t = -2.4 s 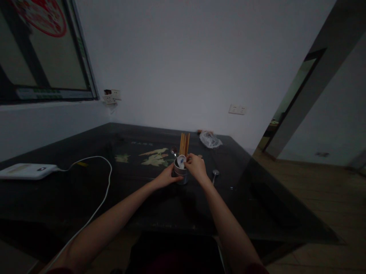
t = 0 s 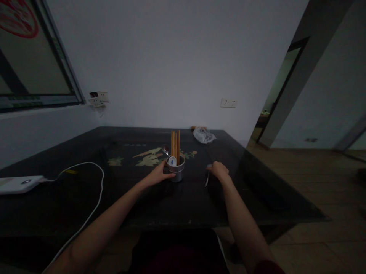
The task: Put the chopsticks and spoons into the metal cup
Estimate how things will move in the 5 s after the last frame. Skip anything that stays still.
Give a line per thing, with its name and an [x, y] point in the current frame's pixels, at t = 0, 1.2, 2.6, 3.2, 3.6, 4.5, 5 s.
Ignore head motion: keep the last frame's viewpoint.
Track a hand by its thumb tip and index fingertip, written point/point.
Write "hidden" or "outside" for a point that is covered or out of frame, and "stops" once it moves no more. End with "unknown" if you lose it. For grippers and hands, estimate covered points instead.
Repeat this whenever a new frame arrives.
shiny metal spoon: [208, 176] [211, 171] [204, 164] [177, 141] [179, 144] [181, 147] [182, 152]
left hand: [175, 175]/[173, 161] [211, 190]/[210, 189] [205, 164]/[204, 166] [177, 142]/[176, 144] [181, 147]/[179, 149] [182, 150]/[180, 151] [180, 151]/[178, 155]
right hand: [208, 169]/[212, 167] [214, 168]/[215, 171] [213, 166]/[213, 166] [190, 157]/[186, 157] [185, 160]/[183, 158] [176, 176]/[179, 156] [176, 174]/[178, 159]

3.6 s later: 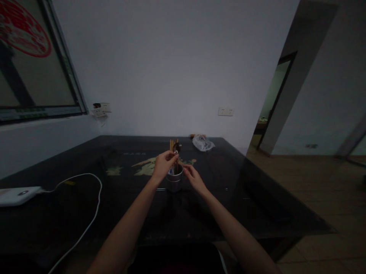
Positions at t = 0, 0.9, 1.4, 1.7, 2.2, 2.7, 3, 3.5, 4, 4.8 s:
white ceramic spoon with blue pattern: [172, 171] [172, 171] [172, 171] [172, 171] [172, 171] [172, 171] [172, 171] [172, 171] [171, 170] [199, 165]
shiny metal spoon: [177, 153] [179, 155] [180, 160] [179, 162] [179, 162] [179, 162] [179, 162] [179, 162] [180, 162] [208, 158]
metal cup holding chopsticks: [175, 179] [175, 179] [175, 179] [175, 179] [175, 179] [175, 179] [175, 179] [173, 179] [174, 178] [203, 173]
left hand: [179, 156]/[177, 157] [181, 159]/[178, 160] [179, 160]/[177, 163] [176, 161]/[176, 161] [172, 159]/[173, 152] [159, 157]/[160, 153] [161, 169]/[161, 167] [166, 176]/[170, 169] [172, 185]/[176, 172] [201, 179]/[198, 167]
right hand: [183, 169]/[182, 167] [174, 185]/[177, 165] [175, 184]/[177, 168] [175, 184]/[177, 169] [175, 184]/[177, 169] [175, 185]/[177, 169] [175, 186]/[178, 168] [173, 186]/[178, 167] [172, 188]/[176, 171] [199, 179]/[203, 168]

